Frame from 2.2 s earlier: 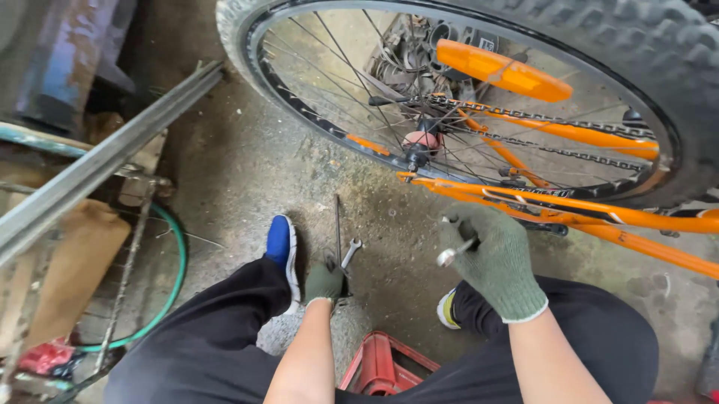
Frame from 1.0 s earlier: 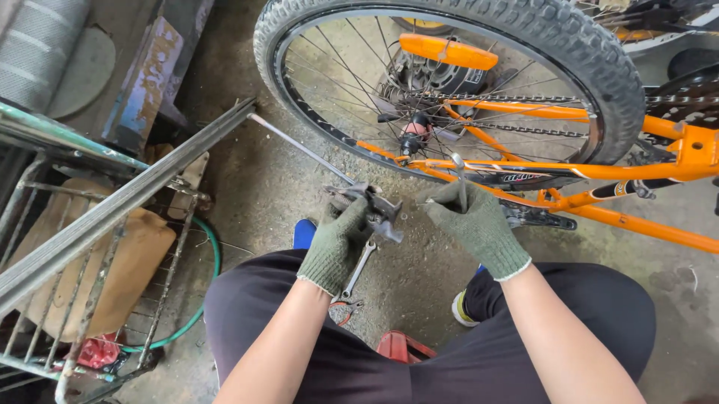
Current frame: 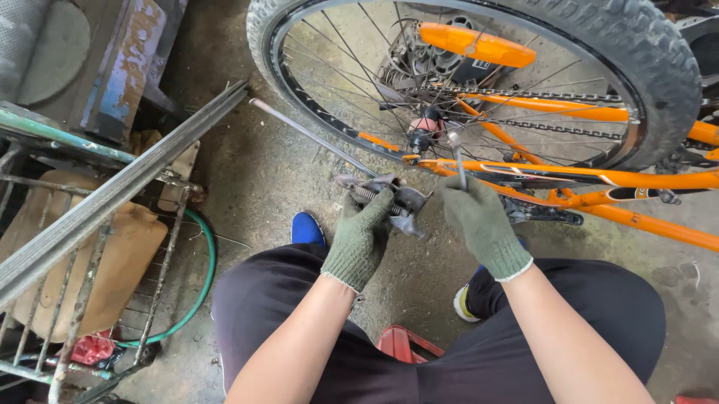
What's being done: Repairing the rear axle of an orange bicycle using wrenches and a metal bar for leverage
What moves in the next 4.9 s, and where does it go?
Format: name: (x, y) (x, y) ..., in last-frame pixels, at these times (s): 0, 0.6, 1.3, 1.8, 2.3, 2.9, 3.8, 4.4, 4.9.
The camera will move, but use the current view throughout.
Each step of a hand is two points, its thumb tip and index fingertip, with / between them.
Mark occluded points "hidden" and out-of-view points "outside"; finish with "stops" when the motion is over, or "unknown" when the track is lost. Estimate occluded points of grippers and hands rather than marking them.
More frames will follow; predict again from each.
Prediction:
metal kickstand with spring: (362, 172) (367, 164) (361, 169) (348, 167) (356, 162) (352, 151) (357, 150) (361, 153) (364, 153)
silver combination wrench: (461, 168) (445, 184) (418, 165) (420, 148) (421, 160) (408, 156) (406, 152) (437, 157) (438, 152)
left hand: (396, 190)/(391, 180) (415, 186)/(400, 180) (380, 174)/(375, 168) (369, 169)/(357, 163) (368, 163)/(362, 155) (371, 151)/(363, 139) (372, 152)/(369, 142) (373, 152)/(367, 144) (381, 154)/(371, 140)
right hand: (443, 200)/(439, 186) (426, 204)/(431, 193) (418, 181)/(423, 168) (421, 163)/(420, 134) (421, 176)/(424, 155) (416, 172)/(425, 162) (419, 166)/(414, 146) (456, 176)/(461, 152) (456, 167)/(462, 153)

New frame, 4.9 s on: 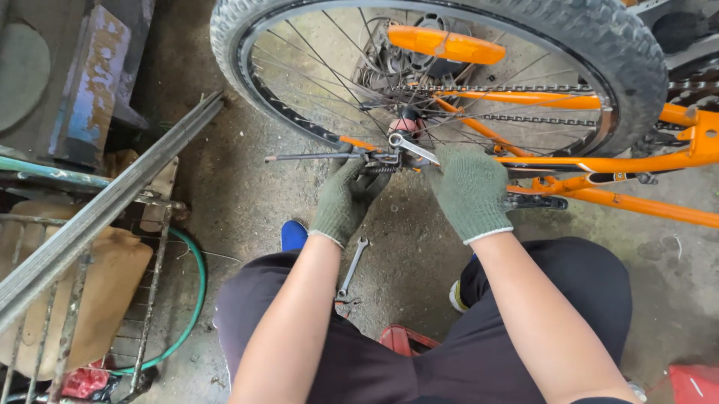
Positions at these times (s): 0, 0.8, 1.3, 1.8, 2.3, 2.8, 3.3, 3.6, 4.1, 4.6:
metal kickstand with spring: (346, 157) (345, 150) (348, 149) (351, 140) (372, 145) (360, 152) (350, 159) (348, 161) (351, 154) (360, 157)
silver combination wrench: (420, 151) (412, 217) hidden hidden hidden hidden (416, 213) (435, 207) (433, 180) (433, 180)
left hand: (363, 158)/(353, 143) (375, 151)/(361, 142) (376, 158)/(358, 150) (374, 149)/(358, 142) (379, 142)/(369, 132) (382, 141)/(372, 127) (380, 153)/(363, 150) (375, 160)/(366, 151) (378, 150)/(368, 142) (382, 162)/(365, 147)
right hand: (439, 165)/(443, 150) (423, 218)/(429, 225) (385, 164)/(397, 164) (398, 214)/(402, 214) (394, 221)/(396, 216) (379, 217)/(378, 207) (410, 227)/(416, 228) (400, 212)/(404, 214) (397, 181)/(404, 177) (410, 171)/(413, 167)

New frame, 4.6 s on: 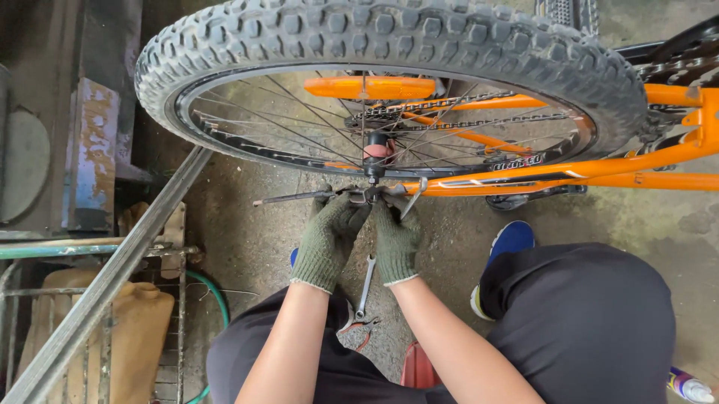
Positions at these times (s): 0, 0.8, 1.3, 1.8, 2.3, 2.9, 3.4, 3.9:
silver combination wrench: (412, 202) (408, 205) (410, 232) (431, 251) (432, 238) (423, 243) (424, 236) (422, 234)
left hand: (350, 197)/(336, 181) (347, 188)/(338, 177) (349, 184)/(345, 177) stops
right hand: (387, 197)/(390, 192) (371, 205)/(380, 189) (383, 244)/(383, 236) (394, 271)/(402, 240) (390, 248)/(400, 235) (374, 259)/(386, 235) (384, 231)/(392, 222) (383, 241)/(390, 230)

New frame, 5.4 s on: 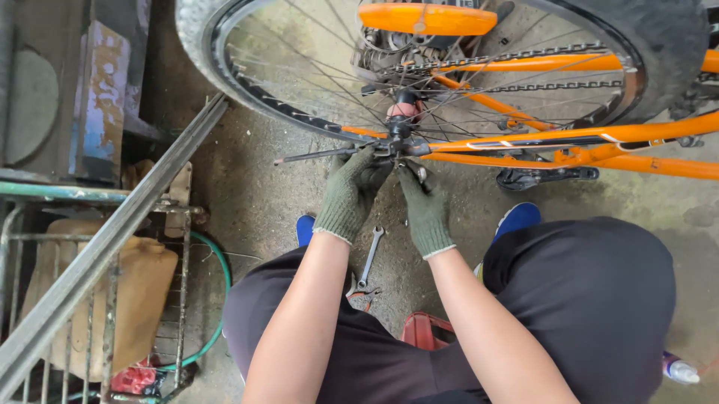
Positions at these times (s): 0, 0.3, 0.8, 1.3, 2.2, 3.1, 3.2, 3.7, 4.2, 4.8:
metal kickstand with spring: (346, 151) (355, 151) (363, 152) (350, 154) (347, 156) (358, 151) (359, 152) (350, 156) (349, 160) (328, 163)
left hand: (370, 149)/(362, 141) (375, 150)/(364, 144) (375, 149)/(364, 138) (340, 174)/(346, 149) (350, 159)/(352, 144) (373, 161)/(366, 151) (366, 159)/(367, 149) (349, 155)/(355, 151) (343, 141)/(336, 144) (333, 143)/(299, 152)
right hand: (397, 162)/(400, 156) (397, 165)/(399, 159) (406, 159)/(412, 156) (405, 165)/(409, 161) (403, 153)/(407, 150) (401, 160)/(410, 156) (416, 153)/(417, 150) (419, 164)/(413, 153) (415, 162)/(412, 157) (416, 157)/(415, 159)

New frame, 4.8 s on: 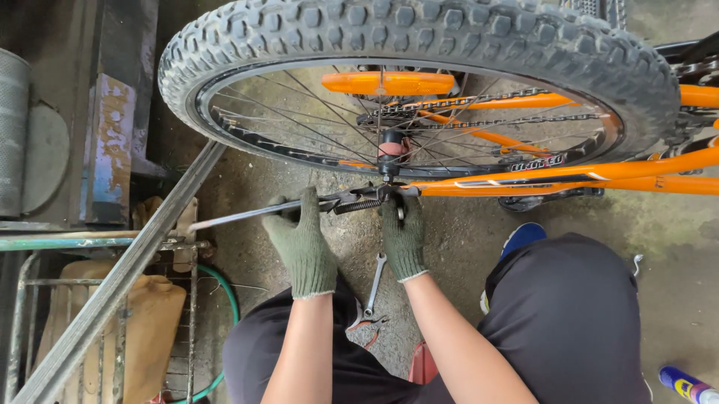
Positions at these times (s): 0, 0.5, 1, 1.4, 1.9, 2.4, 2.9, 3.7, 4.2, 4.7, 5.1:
metal kickstand with spring: (309, 204) (351, 246) (331, 244) (332, 244) (334, 237) (336, 227) (334, 217) (339, 210) (339, 229) (338, 233) (351, 236)
silver combination wrench: (400, 212) (400, 211) (402, 212) (405, 211) (403, 208) (432, 232) (452, 259) (417, 195) (414, 200) stops
left hand: (311, 186)/(281, 194) (383, 226)/(362, 212) (398, 201)/(381, 191) (373, 196)/(371, 189) (367, 195)/(364, 187) (384, 182)/(382, 180) (359, 226)/(358, 221) (384, 168)/(379, 164) (391, 185)/(383, 171) (390, 187)/(387, 174) (390, 192)/(389, 176)
right hand: (398, 189)/(398, 190) (405, 198)/(402, 189) (392, 196)/(396, 184) (408, 193)/(403, 181) (390, 197)/(387, 187) (413, 220)/(412, 230) (428, 230)/(434, 248) (418, 199)/(402, 181) (412, 201)/(408, 184) (417, 204)/(416, 191) (410, 208)/(410, 190)

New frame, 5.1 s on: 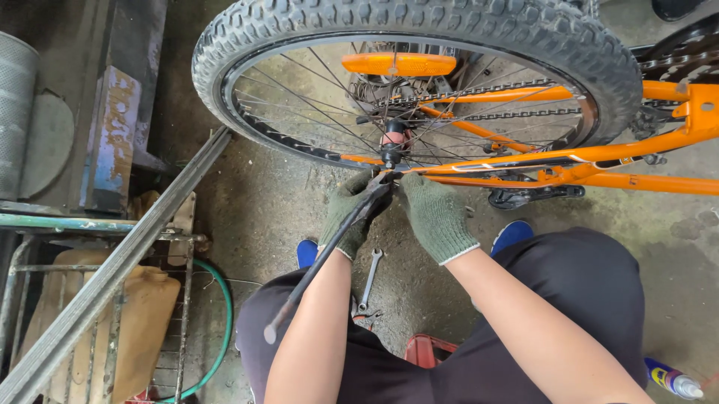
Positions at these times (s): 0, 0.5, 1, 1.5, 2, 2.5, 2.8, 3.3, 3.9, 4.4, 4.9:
silver combination wrench: (404, 187) (417, 193) (420, 192) (421, 190) (432, 186) (433, 185) (430, 195) (413, 192) (423, 189) (426, 197) (431, 200)
left hand: (386, 182)/(386, 168) (385, 187)/(378, 166) (372, 184)/(375, 177) (365, 183)/(377, 175) (388, 185)/(389, 175) (369, 188)/(366, 178) (382, 184)/(378, 176) (382, 188)/(373, 173) (372, 201)/(370, 183) (385, 195)/(391, 177) (387, 191)/(382, 174)
right hand: (405, 198)/(406, 181) (420, 204)/(422, 184) (422, 207)/(426, 187) (420, 206)/(429, 191) (440, 195)/(443, 191) (434, 193)/(442, 183) (433, 197)/(435, 195) (415, 199)/(421, 193) (419, 191)/(436, 186) (427, 216)/(438, 203) (441, 210)/(432, 176)

